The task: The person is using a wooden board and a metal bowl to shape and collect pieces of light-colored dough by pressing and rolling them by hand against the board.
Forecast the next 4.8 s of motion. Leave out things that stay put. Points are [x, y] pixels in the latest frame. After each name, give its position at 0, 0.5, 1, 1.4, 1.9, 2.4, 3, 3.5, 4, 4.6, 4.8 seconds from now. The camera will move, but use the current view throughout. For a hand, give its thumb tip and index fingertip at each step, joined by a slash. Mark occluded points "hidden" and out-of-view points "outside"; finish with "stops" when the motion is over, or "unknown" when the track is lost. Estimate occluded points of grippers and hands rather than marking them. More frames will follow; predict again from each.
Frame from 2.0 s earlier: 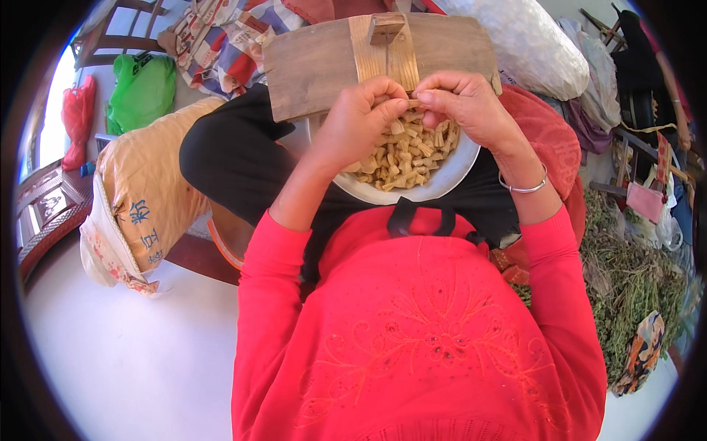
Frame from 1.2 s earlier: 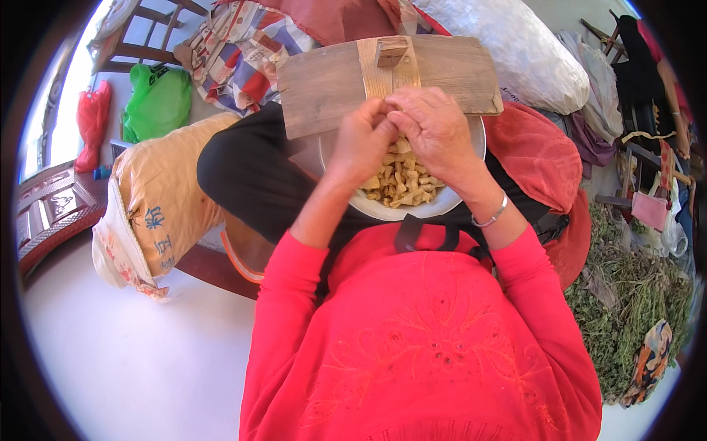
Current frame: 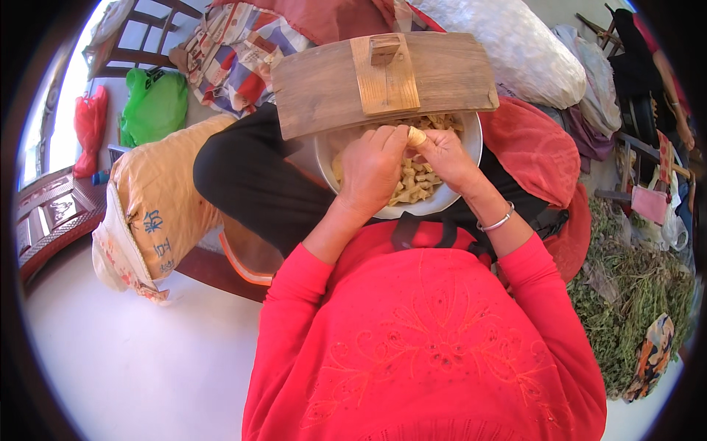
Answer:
pale yellow dough strip: [416, 136] [411, 123] [406, 129] [393, 102] [384, 94] [411, 149] [477, 131] [430, 137] [418, 129] [420, 132] [402, 128]
left hand: [400, 143]/[406, 129] [407, 123]/[403, 116] [383, 146]/[385, 136] [369, 104]/[373, 103] [360, 90]/[356, 87] [396, 144]/[393, 148] [472, 176]/[474, 134] [411, 151]/[415, 140] [419, 140]/[409, 121] [404, 152]/[416, 158] [382, 146]/[381, 137]
right hand: [406, 135]/[402, 143] [418, 133]/[413, 129] [440, 86]/[427, 77] [421, 92]/[417, 92] [413, 88]/[413, 87] [421, 112]/[437, 122] [470, 121]/[455, 100] [422, 135]/[419, 144] [412, 134]/[401, 128] [426, 113]/[421, 107] [446, 96]/[449, 70]

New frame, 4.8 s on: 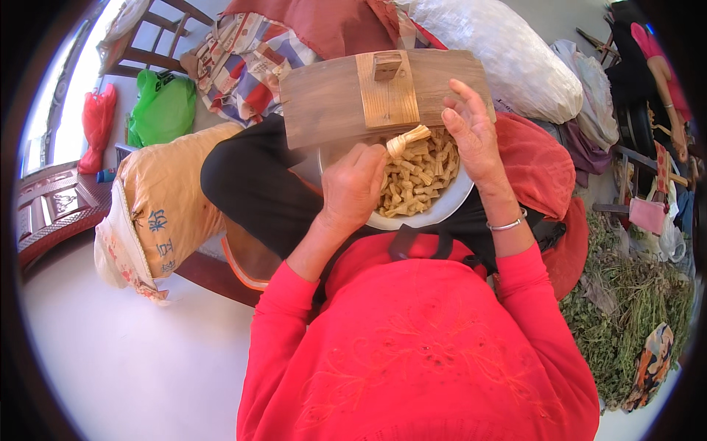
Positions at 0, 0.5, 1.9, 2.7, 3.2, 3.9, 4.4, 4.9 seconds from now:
pale yellow dough strip: [401, 142] [407, 136] [376, 114] [400, 170] [455, 154] [422, 143] [411, 133] [394, 150]
left hand: [382, 158]/[381, 150] [386, 133]/[382, 132] [356, 110]/[352, 109] [389, 177]/[393, 177] [441, 187]/[454, 161] [408, 155]/[413, 140] [408, 135]/[401, 139] [377, 162]/[375, 157]
right hand: [442, 111]/[446, 86] [430, 129]/[425, 123] [398, 116]/[400, 113] [400, 142]/[417, 145] [450, 161]/[431, 152] [416, 143]/[406, 155] [415, 144]/[411, 140] [430, 121]/[427, 107]

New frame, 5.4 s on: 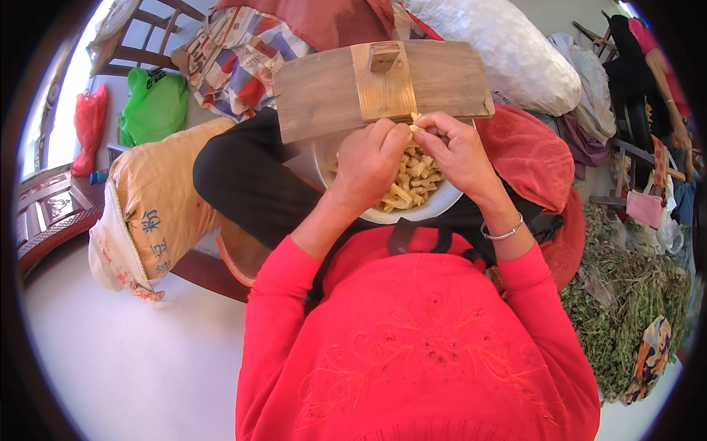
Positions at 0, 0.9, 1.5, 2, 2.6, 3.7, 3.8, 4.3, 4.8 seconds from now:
pale yellow dough strip: [413, 126] [409, 141] [395, 104] [381, 100] [414, 146] [418, 138] [417, 143] [413, 139] [409, 137]
left hand: [401, 143]/[404, 134] [413, 142]/[411, 138] [375, 102]/[381, 103] [361, 88]/[360, 91] [395, 132]/[398, 146] [400, 144]/[413, 124] [407, 152]/[415, 127] [409, 129]/[413, 134] [389, 150]/[388, 142]
right hand: [419, 136]/[418, 127] [427, 138]/[417, 130] [422, 95]/[415, 96] [404, 100]/[401, 95] [428, 111]/[447, 122] [410, 137]/[403, 151] [414, 139]/[400, 145] [423, 134]/[420, 130] [426, 133]/[424, 129]

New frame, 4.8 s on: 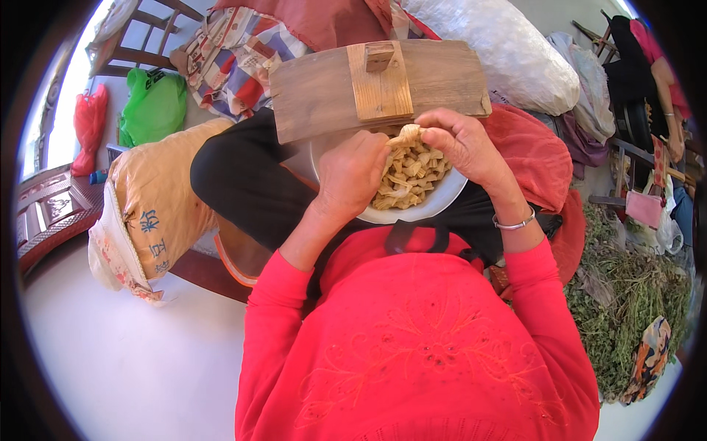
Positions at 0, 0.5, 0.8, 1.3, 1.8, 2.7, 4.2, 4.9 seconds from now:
pale yellow dough strip: [405, 136] [397, 108] [389, 88] [390, 116] [410, 189] [423, 141] [361, 128] [384, 185]
left hand: [385, 150]/[384, 141] [367, 107]/[376, 108] [364, 90]/[368, 91] [375, 114]/[375, 113] [410, 130]/[406, 142] [408, 150]/[412, 130] [355, 120]/[367, 123] [379, 187]/[383, 179]
right hand: [423, 132]/[420, 128] [432, 102]/[435, 120] [425, 84]/[432, 99] [414, 128]/[420, 97] [404, 191]/[406, 206] [412, 138]/[403, 150] [389, 206]/[365, 199] [392, 201]/[392, 189]

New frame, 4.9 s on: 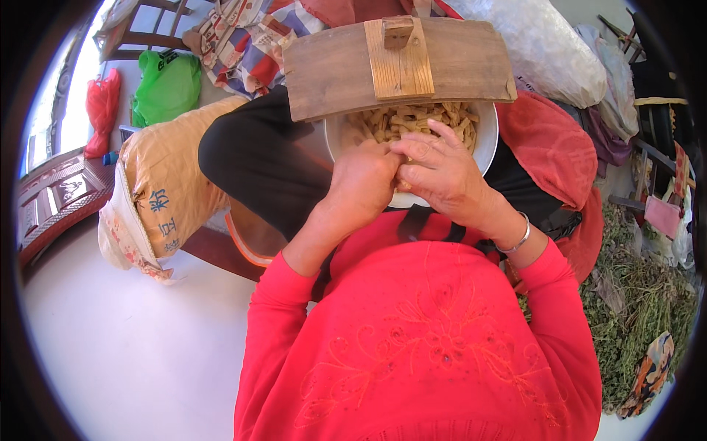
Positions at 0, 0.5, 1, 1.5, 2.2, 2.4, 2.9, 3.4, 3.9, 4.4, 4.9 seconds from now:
pale yellow dough strip: [400, 168] [422, 138] [413, 133] [420, 130] [428, 147] [431, 155] [443, 185] [424, 165] [424, 153] [441, 142] [436, 138]
left hand: [395, 169]/[399, 161] [423, 147]/[417, 137] [413, 136]/[414, 128] [406, 134]/[410, 117] outside/[561, 426] [559, 415]/[548, 368] [399, 192]/[406, 122] [401, 160]/[391, 142] [413, 161]/[413, 154] [429, 148]/[437, 145] [426, 145]/[432, 160]
right hand: [407, 185]/[407, 172] [440, 116]/[434, 113] [420, 137]/[414, 133] [426, 143]/[421, 133] [521, 391]/[488, 394] [542, 360]/[518, 355] [506, 166]/[482, 174] [453, 154]/[447, 151] [443, 150]/[441, 147] [448, 151]/[452, 133] [441, 154]/[436, 138]

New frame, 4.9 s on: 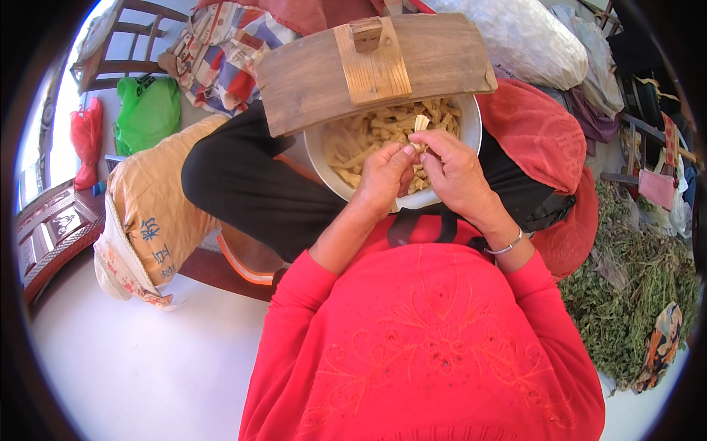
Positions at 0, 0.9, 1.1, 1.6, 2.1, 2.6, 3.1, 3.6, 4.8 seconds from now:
pale yellow dough strip: [419, 138] [416, 162] [419, 171] [392, 127] [377, 74] [355, 106] hidden hidden hidden
pale yellow dough strip: hidden hidden hidden hidden hidden hidden [406, 161] [415, 151] [489, 112]
left hand: [409, 146]/[417, 160] [407, 165]/[405, 181] [405, 178]/[401, 192] [369, 130]/[377, 128] [354, 76]/[360, 77] [347, 112]/[347, 110] [400, 170]/[390, 172] [398, 164]/[404, 154] [479, 140]/[490, 131]
right hand: [425, 153]/[418, 138] [427, 170]/[427, 158] [440, 178]/[445, 169] [422, 119]/[416, 116] [402, 70]/[399, 70] [432, 105]/[432, 103] [411, 171]/[422, 169] [431, 173]/[425, 172] [474, 104]/[457, 83]

